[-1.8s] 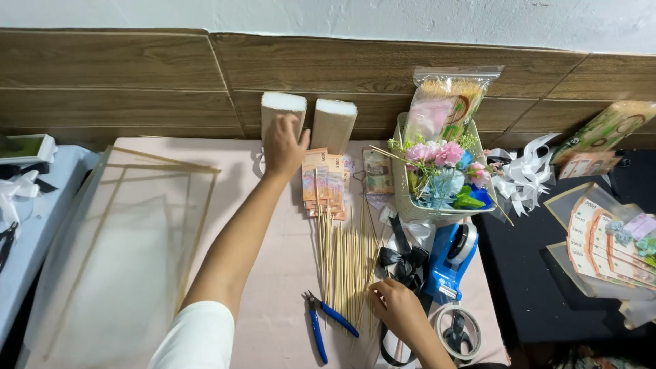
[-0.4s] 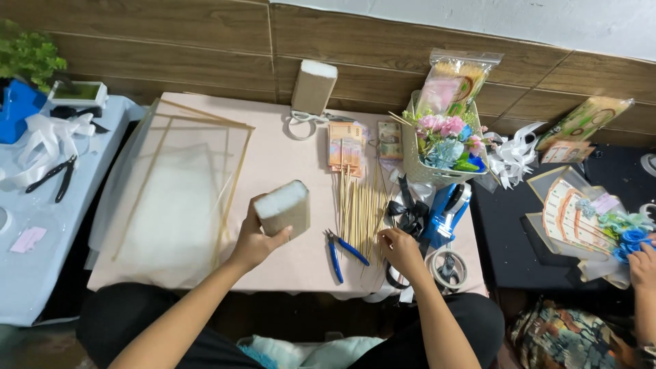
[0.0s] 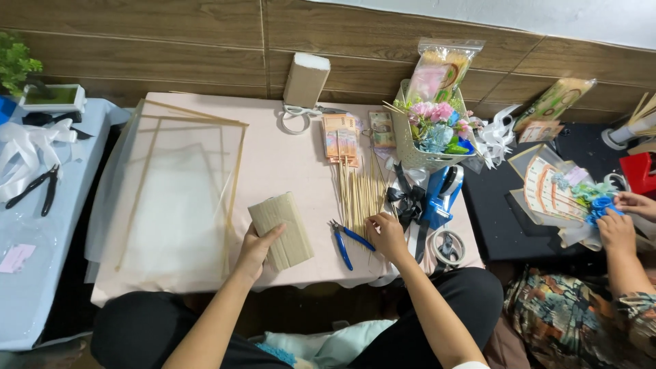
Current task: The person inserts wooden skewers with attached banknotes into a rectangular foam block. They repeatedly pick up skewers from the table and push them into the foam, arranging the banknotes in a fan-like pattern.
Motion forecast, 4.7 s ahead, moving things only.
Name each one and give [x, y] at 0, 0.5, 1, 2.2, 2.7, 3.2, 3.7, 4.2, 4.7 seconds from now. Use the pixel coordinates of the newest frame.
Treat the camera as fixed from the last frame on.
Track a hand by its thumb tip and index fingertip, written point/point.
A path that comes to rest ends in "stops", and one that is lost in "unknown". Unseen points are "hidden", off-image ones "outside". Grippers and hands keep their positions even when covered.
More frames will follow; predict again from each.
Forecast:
brown-wrapped white foam block: [282, 231] [282, 236] [288, 231] [278, 223] [279, 225] [280, 225] [280, 225] [280, 226] [266, 216]
bunch of banknote skewers: hidden [346, 152] [351, 151] [382, 123] [359, 144] [375, 135] [358, 139] [369, 135] [366, 135]
left hand: [292, 221]/[267, 213] [295, 228]/[267, 221] [300, 226]/[275, 218] [289, 218]/[263, 213] [290, 221]/[263, 213] [290, 221]/[264, 213] [292, 220]/[264, 213] [290, 221]/[264, 214] [277, 210]/[250, 205]
right hand: [367, 221]/[367, 220] [343, 190]/[356, 183] [353, 184]/[357, 185] [375, 171]/[375, 175] [354, 187]/[360, 192] [373, 176]/[372, 179] [357, 182]/[362, 184] [362, 179]/[366, 177] [361, 175]/[357, 178]

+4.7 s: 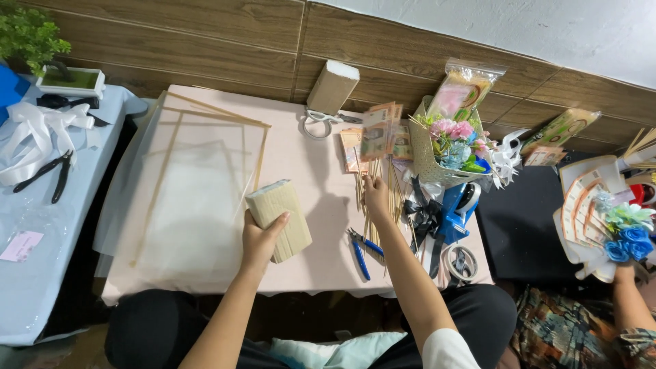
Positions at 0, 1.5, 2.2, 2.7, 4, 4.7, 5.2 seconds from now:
brown-wrapped white foam block: [280, 219] [258, 212] [269, 216] [305, 222] [326, 233] [323, 233] [318, 233]
bunch of banknote skewers: [379, 140] [262, 148] stops
skewer with 5000 banknote: hidden hidden [362, 154] [372, 153] [389, 145] [380, 137] [347, 134]
left hand: [293, 213]/[263, 207] [269, 202]/[238, 200] [281, 207]/[252, 203] [317, 232]/[294, 212] [335, 250]/[321, 223] stops
right hand: [369, 178]/[363, 182] [366, 185]/[368, 182] [366, 185]/[369, 188] [362, 195]/[363, 191] [345, 210]/[347, 207] [335, 205]/[337, 199] [323, 206]/[323, 200]

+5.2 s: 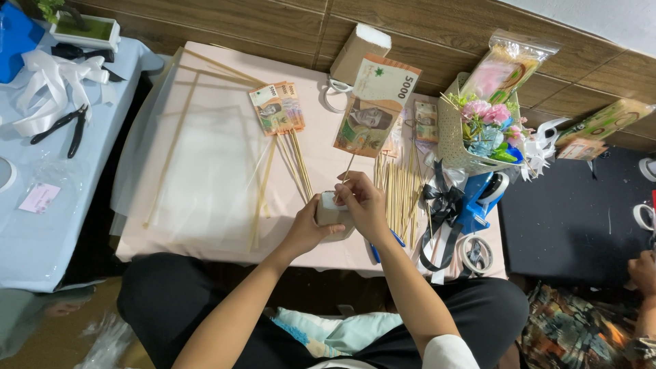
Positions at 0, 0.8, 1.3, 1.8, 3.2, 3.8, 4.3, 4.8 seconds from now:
skewer with 5000 banknote: [374, 111] [361, 112] [355, 118] [354, 121] [351, 140] [352, 142] [348, 136] [374, 122]
right hand: [340, 186]/[341, 180] [333, 188]/[336, 182] [332, 192]/[335, 184] [331, 194]/[336, 188] [331, 199]/[337, 197] [330, 195]/[334, 185] [328, 194]/[332, 193] [342, 178]/[340, 190]

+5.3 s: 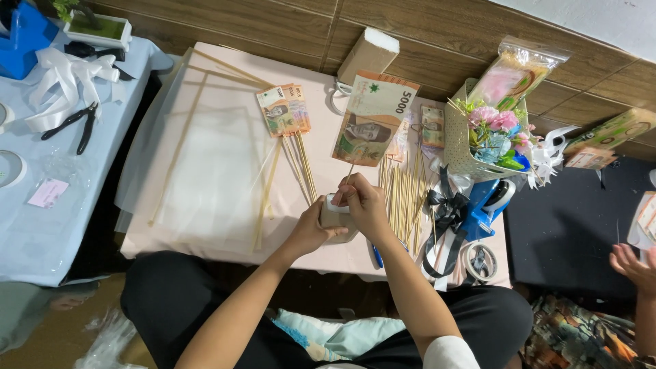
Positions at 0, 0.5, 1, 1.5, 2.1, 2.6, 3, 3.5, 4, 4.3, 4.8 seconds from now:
skewer with 5000 banknote: [372, 124] [359, 126] [353, 135] [345, 150] [342, 155] [334, 158] [336, 164] [335, 171] [335, 167] [334, 173] [336, 177]
left hand: [351, 234]/[339, 210] [349, 234]/[337, 210] [349, 234]/[338, 211] [346, 233]/[336, 213] [347, 235]/[339, 213] [349, 235]/[338, 212] [350, 236]/[340, 204] [354, 234]/[341, 211] [333, 229]/[334, 189] [316, 189]/[330, 184] [345, 189]/[355, 174]
right hand: [342, 183]/[340, 191] [336, 186]/[337, 194] [335, 191]/[335, 197] [334, 199]/[340, 205] [334, 205]/[337, 205] [330, 197]/[335, 198] [332, 203]/[338, 203] [331, 208]/[338, 211] [332, 224]/[343, 197] [332, 227]/[344, 202] [332, 229]/[343, 205]

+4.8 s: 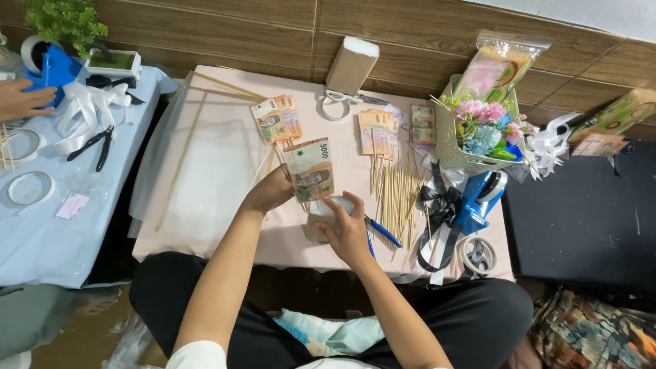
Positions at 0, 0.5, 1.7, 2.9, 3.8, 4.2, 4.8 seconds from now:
skewer with 5000 banknote: [311, 172] [309, 176] [313, 188] [294, 165] stops
left hand: [319, 183]/[328, 168] [317, 188]/[327, 161] [326, 208]/[327, 172] [325, 206]/[313, 180] [310, 207]/[317, 189] [309, 208]/[316, 189] [309, 207]/[318, 202]
right hand: [318, 224]/[327, 200] [317, 226]/[327, 203] [317, 226]/[330, 210] [345, 233]/[366, 224] [333, 248]/[334, 224] [334, 246]/[333, 220] [334, 246]/[330, 218]

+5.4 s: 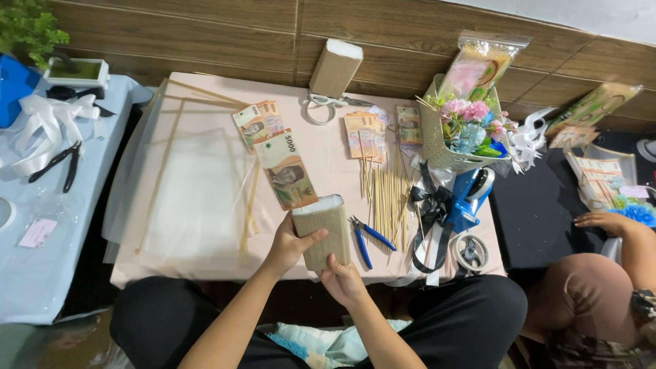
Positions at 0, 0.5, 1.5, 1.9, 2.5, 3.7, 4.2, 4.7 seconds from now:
brown-wrapped white foam block: [323, 234] [298, 218] [312, 233] stops
skewer with 5000 banknote: [287, 172] [255, 162] [289, 170] [292, 172] [293, 171] [289, 172] [287, 170] [290, 174]
skewer with 5000 banknote: hidden hidden [359, 89] [338, 96] [342, 97] [323, 107] [323, 114] [328, 119]
left hand: [326, 231]/[316, 208] [305, 212]/[281, 193] [318, 235]/[303, 208] stops
right hand: [332, 254]/[324, 230] [370, 185]/[372, 179] [331, 167]/[333, 166] [317, 175]/[321, 173] [318, 175]/[323, 175] [308, 189]/[314, 186] [310, 195]/[313, 194] [317, 176]/[314, 173]

